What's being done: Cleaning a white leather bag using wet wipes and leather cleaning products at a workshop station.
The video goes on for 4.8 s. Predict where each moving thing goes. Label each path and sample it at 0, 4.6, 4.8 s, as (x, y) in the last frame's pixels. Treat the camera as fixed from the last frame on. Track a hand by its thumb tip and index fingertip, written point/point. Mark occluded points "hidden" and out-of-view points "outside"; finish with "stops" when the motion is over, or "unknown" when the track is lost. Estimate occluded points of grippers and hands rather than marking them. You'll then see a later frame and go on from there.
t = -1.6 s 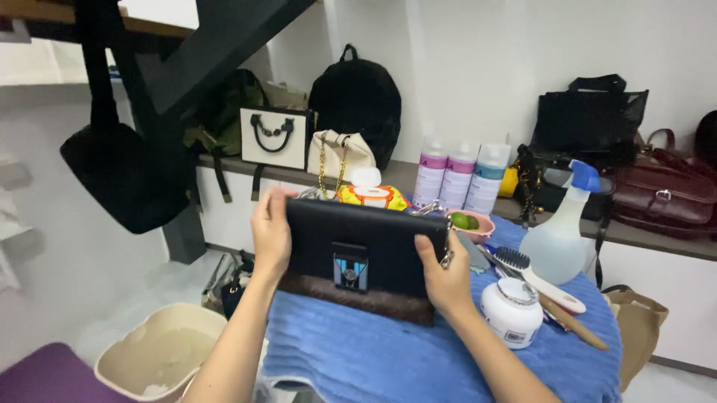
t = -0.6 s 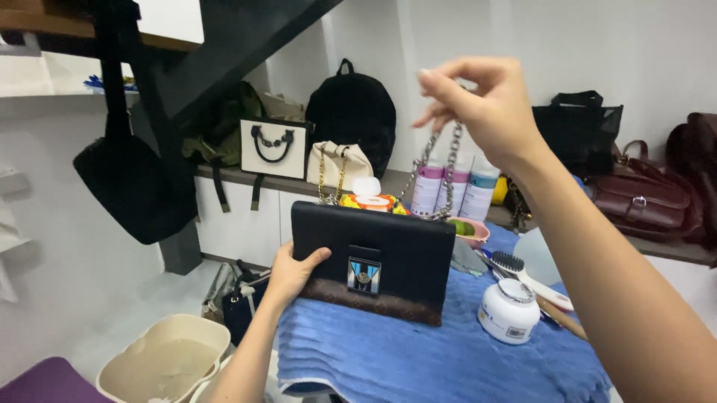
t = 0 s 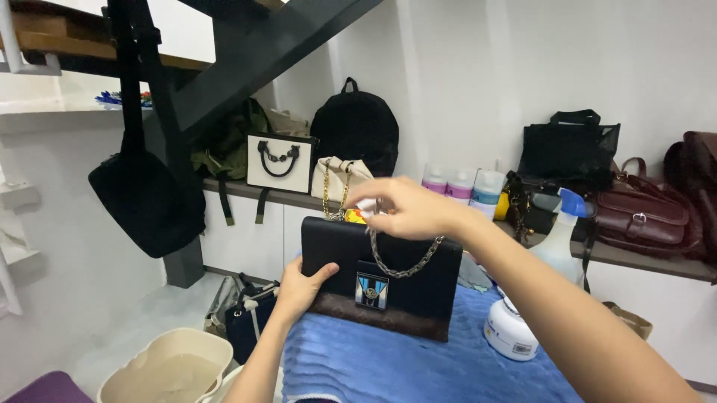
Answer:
right hand: (368, 219)/(340, 204) (235, 237)/(244, 227) (281, 252)/(285, 238)

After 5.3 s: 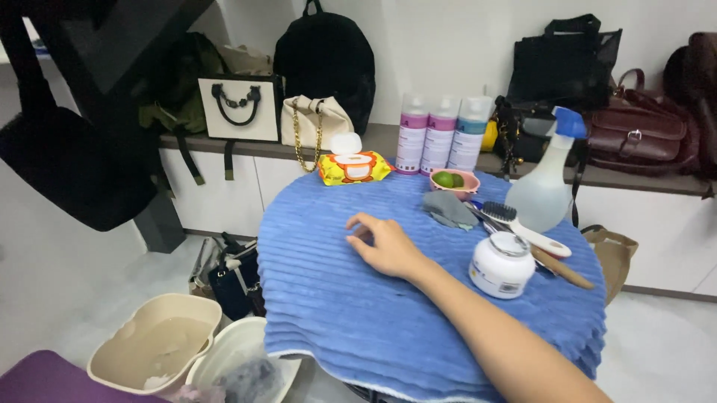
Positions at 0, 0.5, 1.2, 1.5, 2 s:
right hand: (352, 242)/(347, 232) (362, 234)/(359, 236) (369, 234)/(361, 239) (358, 234)/(354, 218) (351, 173)/(345, 178)

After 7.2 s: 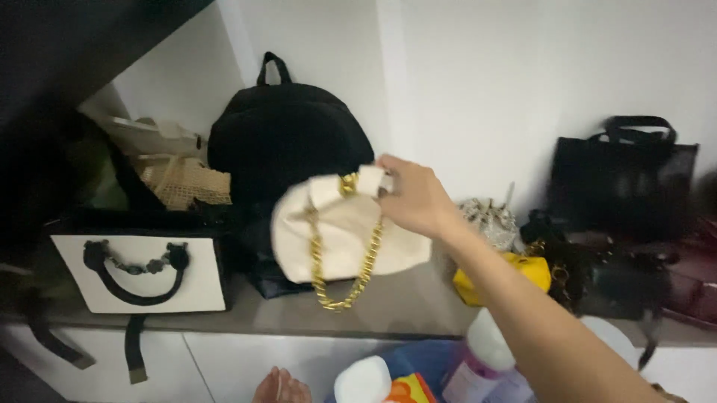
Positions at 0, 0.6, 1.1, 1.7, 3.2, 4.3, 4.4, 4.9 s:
cream white leather bag with gold chain: (345, 229) outside outside outside outside outside outside outside
left hand: (276, 373)/(281, 371) (247, 382)/(256, 378) outside outside outside outside outside outside
right hand: (370, 198)/(374, 190) outside outside unknown

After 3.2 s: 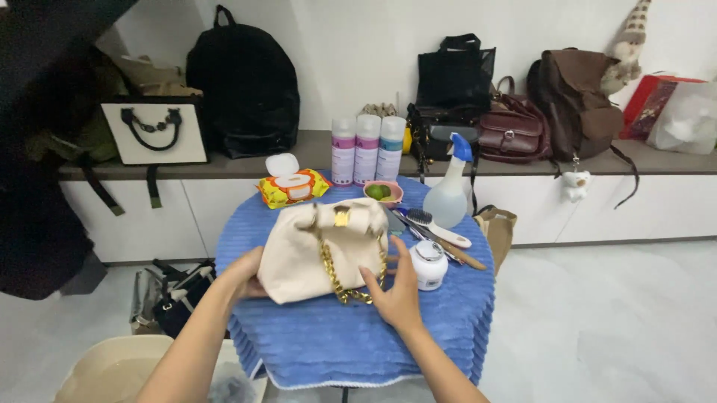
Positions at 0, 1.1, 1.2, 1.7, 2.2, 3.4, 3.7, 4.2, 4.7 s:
cream white leather bag with gold chain: (323, 251) (327, 262) (326, 262) (328, 264) (321, 280) (327, 282) (322, 279) (319, 272) (318, 273)
left hand: (278, 248)/(280, 266) (314, 244)/(312, 240) (316, 242)/(315, 235) (321, 246)/(325, 237) (319, 262)/(320, 247) (321, 272)/(321, 253) (309, 258)/(310, 250) (248, 233)/(234, 218) (235, 250)/(228, 242)
right hand: (363, 270)/(394, 236) (372, 264)/(374, 281) (373, 263)/(374, 281) (368, 269)/(382, 252) (335, 263)/(329, 241) (348, 272)/(345, 257) (356, 284)/(359, 268) (405, 220)/(416, 201) (411, 228)/(415, 230)

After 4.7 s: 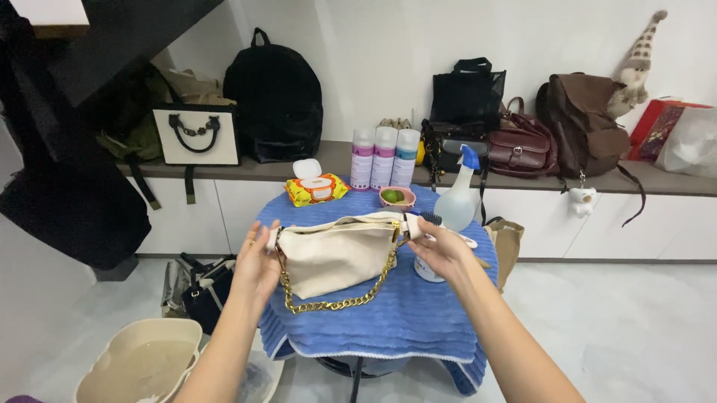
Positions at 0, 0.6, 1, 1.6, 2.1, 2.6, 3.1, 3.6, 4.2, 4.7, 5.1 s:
left hand: (265, 231)/(260, 225) (305, 234)/(303, 225) (382, 270)/(379, 258) (372, 259)/(367, 269) (372, 266)/(366, 278) (370, 265)/(366, 279) (369, 260)/(365, 277) (373, 250)/(370, 265) (378, 269)/(366, 272) (372, 263)/(374, 266) (376, 262)/(373, 270)
right hand: (419, 219)/(423, 223) (405, 248)/(398, 240) (401, 256)/(394, 247) (396, 256)/(389, 247) (398, 257)/(391, 246) (395, 257)/(388, 247) (389, 259)/(383, 248) (388, 261)/(386, 246) (383, 262)/(380, 267) (384, 259)/(386, 264) (383, 258)/(385, 260)

